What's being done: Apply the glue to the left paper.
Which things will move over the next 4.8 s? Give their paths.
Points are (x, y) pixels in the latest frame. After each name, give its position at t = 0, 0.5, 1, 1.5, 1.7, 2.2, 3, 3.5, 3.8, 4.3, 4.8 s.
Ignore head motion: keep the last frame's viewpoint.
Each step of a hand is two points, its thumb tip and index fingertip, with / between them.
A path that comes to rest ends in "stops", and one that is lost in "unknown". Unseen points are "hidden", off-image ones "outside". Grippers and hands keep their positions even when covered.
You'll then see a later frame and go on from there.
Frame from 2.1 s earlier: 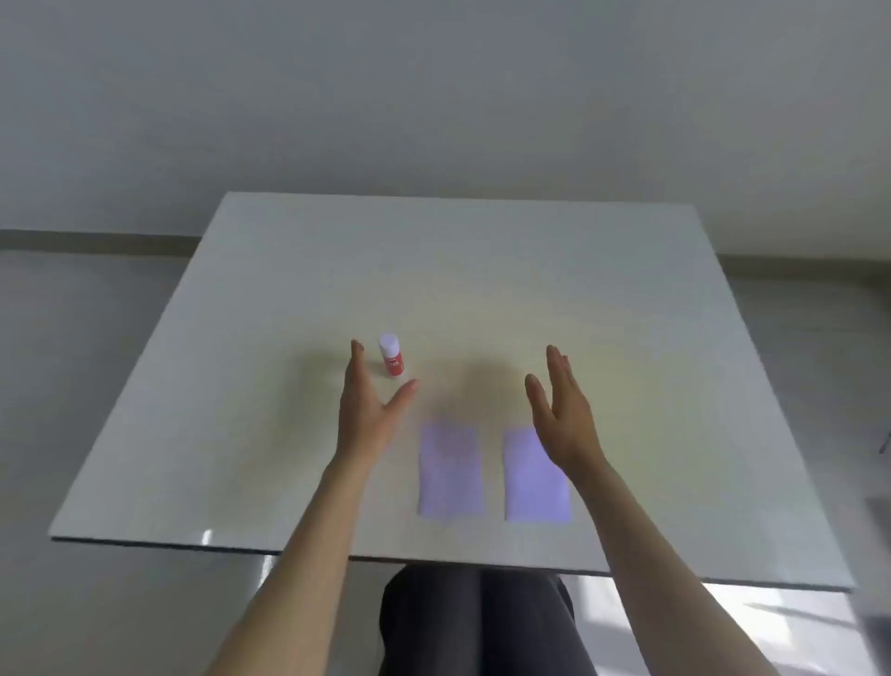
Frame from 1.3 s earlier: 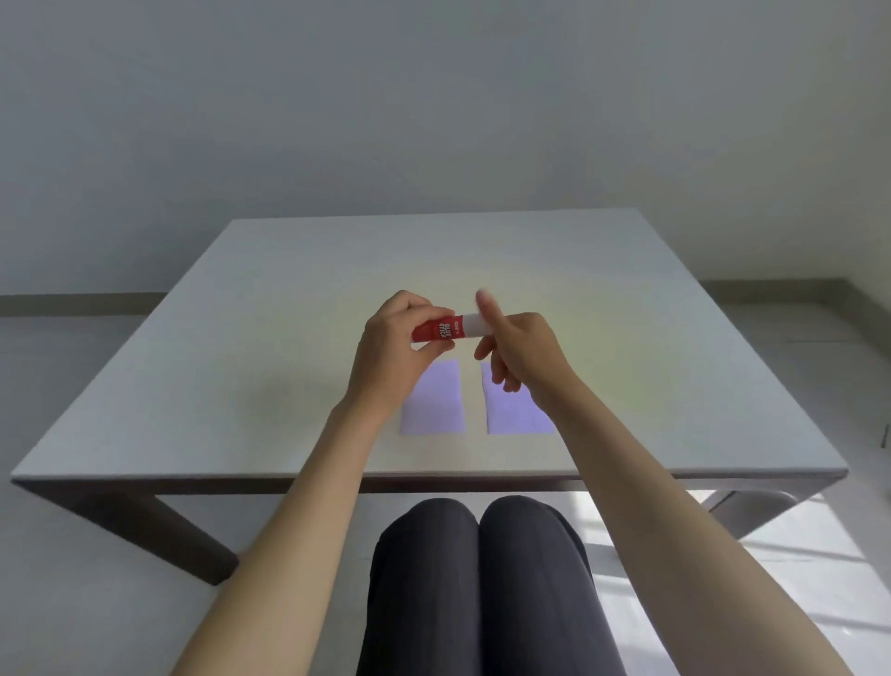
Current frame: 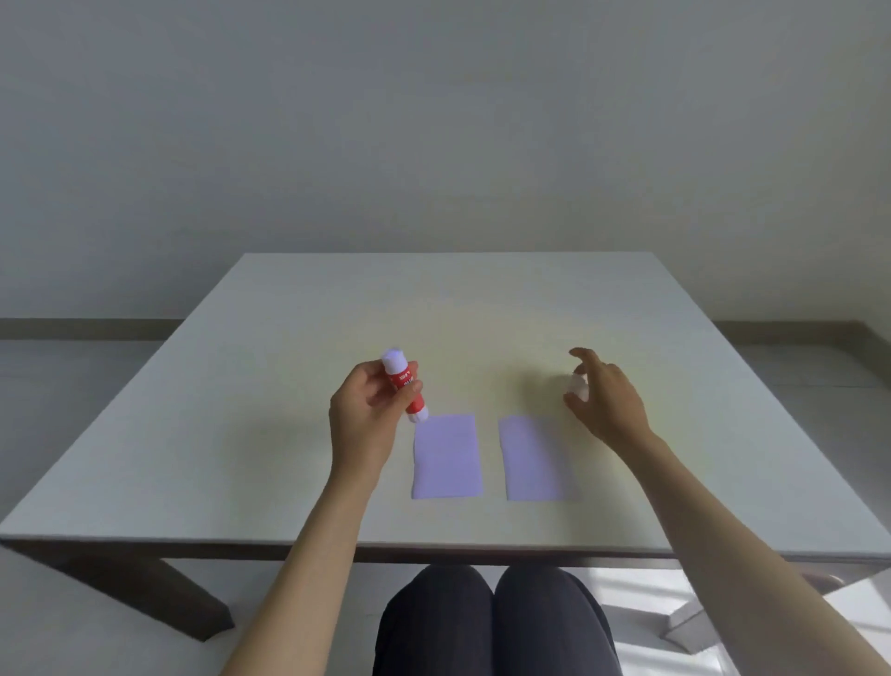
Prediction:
red and white glue stick: (405, 385) (450, 381) (453, 380) (452, 374) (461, 384) (459, 386) (449, 453) (469, 418) (483, 425) (474, 444) (504, 476)
left hand: (411, 382)/(402, 369) (457, 369)/(442, 371) (458, 375)/(450, 370) (458, 370)/(450, 362) (468, 382)/(466, 365) (450, 407)/(448, 358) (429, 476)/(408, 392) (426, 475)/(408, 393) (426, 476)/(420, 404) stops
right hand: (572, 392)/(575, 355) (488, 387)/(475, 395) (481, 392)/(474, 397) (478, 387)/(467, 403) (488, 391)/(503, 437) (483, 380)/(457, 385) (445, 447)/(435, 433) (463, 414)/(457, 400) (476, 421)/(470, 413) (469, 445)/(457, 433) (496, 480)/(479, 471)

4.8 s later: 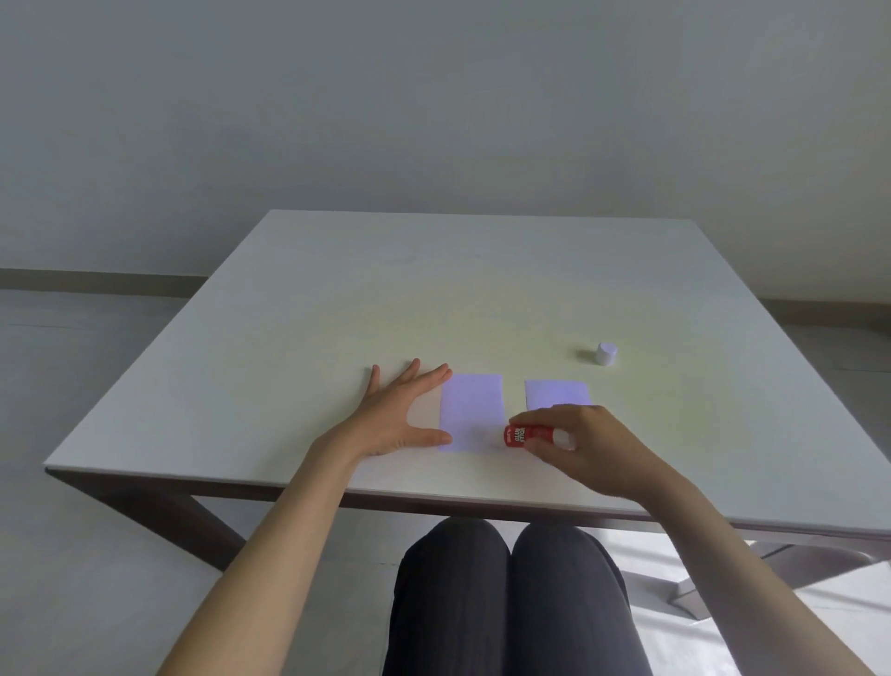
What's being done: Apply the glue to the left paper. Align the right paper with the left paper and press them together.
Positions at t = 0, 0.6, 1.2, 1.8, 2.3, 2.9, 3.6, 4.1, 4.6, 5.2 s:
red and white glue stick: (533, 436) (482, 420) (522, 393) (540, 367) (424, 308) (407, 323) stops
lavender paper with one printed side: (472, 413) (472, 413) (472, 413) (472, 413) (472, 413) (464, 426) (550, 361) (572, 401) (571, 413) (568, 414)
left hand: (451, 436)/(449, 367) (453, 439)/(450, 367) (451, 437)/(450, 365) (460, 379)/(455, 339) (428, 303)/(425, 307) (408, 322)/(410, 327) (517, 393)/(515, 395) (539, 408)/(524, 398) (540, 420)/(515, 398) (542, 422)/(520, 405)
right hand: (524, 440)/(507, 431) (477, 419)/(466, 412) (519, 389)/(511, 383) (545, 367)/(528, 380) (463, 425)/(472, 394) (443, 504)/(471, 483) (593, 390)/(586, 398) (611, 416)/(608, 421) (601, 433)/(607, 416) (603, 436)/(602, 418)

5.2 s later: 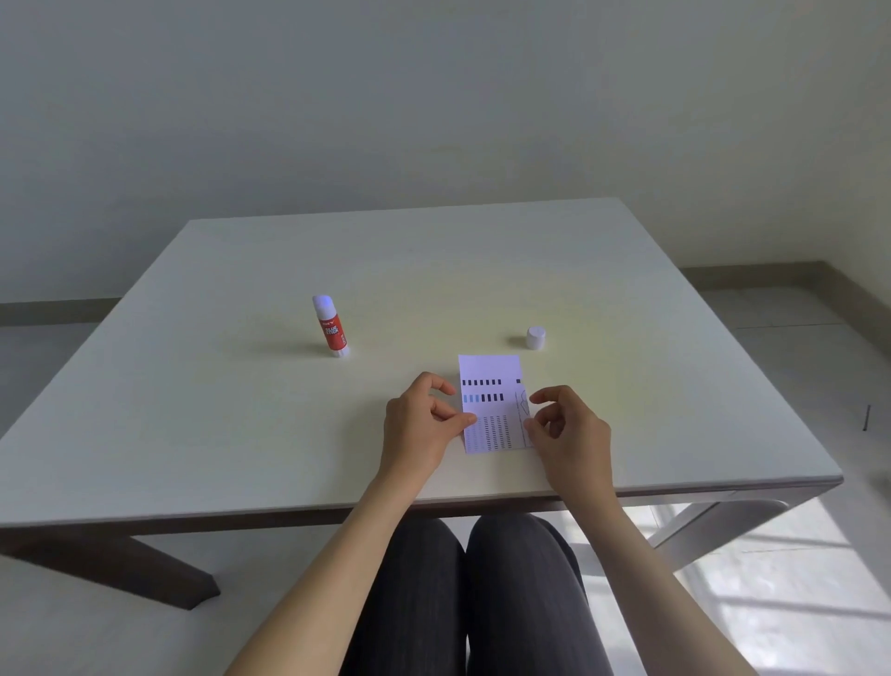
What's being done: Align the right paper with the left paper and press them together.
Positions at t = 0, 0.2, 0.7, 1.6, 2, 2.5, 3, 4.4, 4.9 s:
lavender paper with one printed side: (494, 404) (495, 404) (493, 410) (442, 394) (425, 410) stops
left hand: (474, 414)/(451, 399) (474, 415)/(451, 398) (473, 413)/(461, 379) (439, 432)/(428, 369) stops
right hand: (534, 420)/(531, 403) (534, 423)/(532, 404) (529, 419)/(519, 419) (447, 431)/(440, 396) (420, 441)/(418, 390) (457, 410)/(464, 362) (422, 475)/(430, 406) (460, 428)/(469, 373) (412, 458)/(417, 386)

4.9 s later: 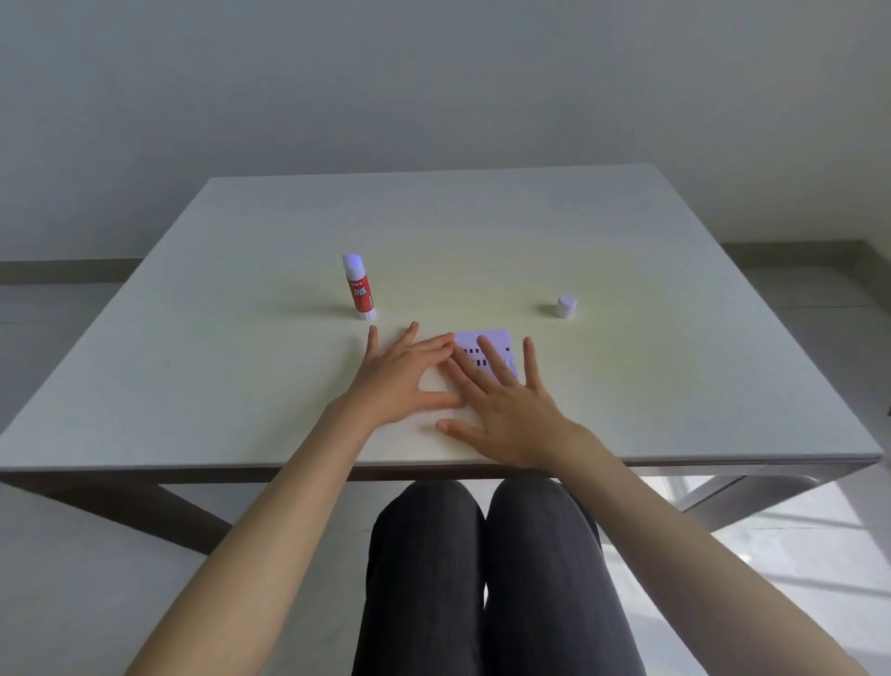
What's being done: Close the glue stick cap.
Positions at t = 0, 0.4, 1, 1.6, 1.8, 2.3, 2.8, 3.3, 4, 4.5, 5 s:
red and white glue stick: (359, 287) (359, 287) (393, 274) (459, 289) (447, 292) (449, 293) (450, 304) (440, 323) (418, 327) (432, 345) (431, 361)
white glue stick cap: (567, 307) (567, 307) (567, 307) (567, 307) (567, 307) (567, 307) (567, 307) (567, 307) (532, 313) (477, 324) (465, 352)
left hand: (465, 396)/(457, 338) (434, 353)/(428, 311) (406, 265)/(412, 276) (476, 276)/(474, 267) (462, 278)/(461, 271) (463, 273)/(460, 270) (465, 275)/(448, 291) (450, 319)/(441, 312) (436, 334)/(430, 315) (456, 349)/(441, 329) (448, 367)/(432, 351)
right hand: (442, 420)/(447, 350) (478, 374)/(494, 319) (481, 352)/(489, 315) (458, 326)/(490, 316) (486, 305)/(446, 349) (488, 308)/(449, 340) (464, 342)/(484, 346) (448, 365)/(466, 364) (527, 312)/(529, 297) (477, 334)/(469, 303) (459, 354)/(458, 345)

